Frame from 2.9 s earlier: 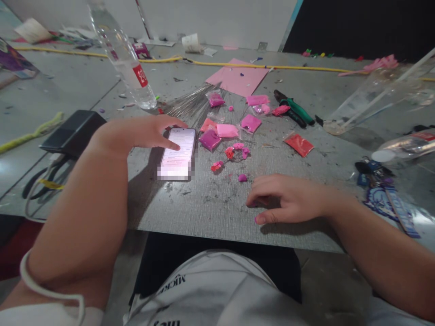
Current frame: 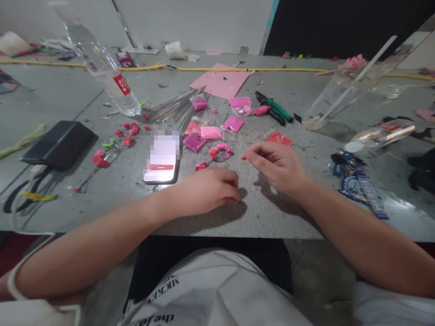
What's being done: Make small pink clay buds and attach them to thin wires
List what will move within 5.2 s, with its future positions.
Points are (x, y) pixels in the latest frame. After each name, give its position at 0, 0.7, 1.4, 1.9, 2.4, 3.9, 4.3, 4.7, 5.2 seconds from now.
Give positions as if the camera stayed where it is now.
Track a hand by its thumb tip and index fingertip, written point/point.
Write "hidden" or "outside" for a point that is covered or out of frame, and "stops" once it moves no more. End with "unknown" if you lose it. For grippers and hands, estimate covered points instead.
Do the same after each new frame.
small magenta clay bud: hidden (237, 178) (240, 182) (242, 183) (244, 187) (244, 192) (244, 197) (242, 199) (238, 196)
left hand: (234, 198)/(239, 202) (242, 187)/(239, 177) (244, 194)/(239, 182) (243, 193)/(241, 184) (244, 195)/(245, 189) (244, 196)/(250, 196) (246, 202)/(250, 204) (243, 202)/(247, 207) (238, 201)/(240, 202)
right hand: (244, 154)/(246, 164) (242, 186)/(235, 190) (240, 190)/(235, 193) (243, 188)/(242, 193) (244, 194)/(245, 198) (242, 198)/(254, 209) (243, 203)/(253, 214) (239, 208)/(254, 214) (262, 181)/(260, 189)

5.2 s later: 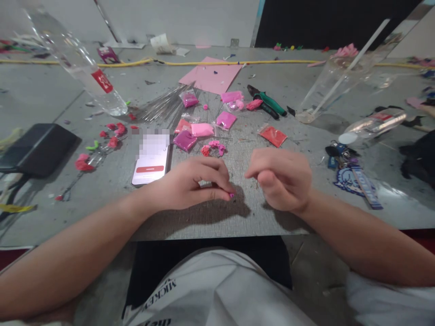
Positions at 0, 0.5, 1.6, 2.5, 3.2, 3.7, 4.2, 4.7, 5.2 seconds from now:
small magenta clay bud: (232, 196) (221, 175) (223, 164) (219, 165) (224, 171) (226, 176) (229, 176) (218, 165) (218, 165)
left hand: (231, 201)/(234, 202) (215, 192)/(219, 194) (223, 167)/(227, 165) (220, 160)/(221, 156) (227, 174)/(225, 181) (228, 178)/(225, 187) (227, 177)/(220, 186) (216, 195)/(222, 197) (217, 184)/(221, 188)
right hand: (254, 179)/(253, 188) (234, 154)/(246, 167) (227, 167)/(229, 170) (228, 157)/(231, 159) (225, 180)/(226, 178) (227, 182)/(229, 181) (225, 178)/(229, 169) (232, 163)/(237, 163) (237, 152)/(242, 159)

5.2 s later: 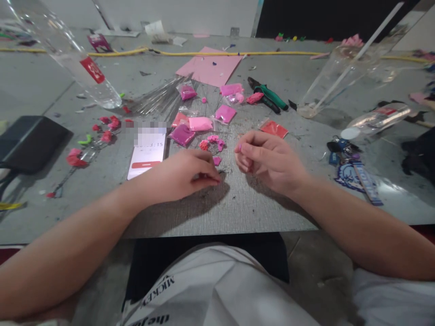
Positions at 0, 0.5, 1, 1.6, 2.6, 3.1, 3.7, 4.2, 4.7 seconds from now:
small magenta clay bud: (217, 160) (223, 168) hidden hidden hidden (234, 162) (232, 185) (233, 189) (234, 192)
left hand: (216, 180)/(220, 185) (225, 171)/(223, 169) (220, 174)/(221, 172) (218, 168)/(218, 170) (256, 164)/(259, 166) (240, 168)/(232, 164) (238, 199)/(227, 189) (242, 203)/(229, 197) (236, 202)/(237, 197)
right hand: (237, 147)/(242, 154) (237, 176)/(231, 179) (246, 157)/(239, 162) (287, 81)/(271, 118) (282, 87)/(269, 121) (273, 108)/(262, 136) (236, 193)/(226, 191) (236, 195)/(227, 198) (236, 197)/(231, 199)

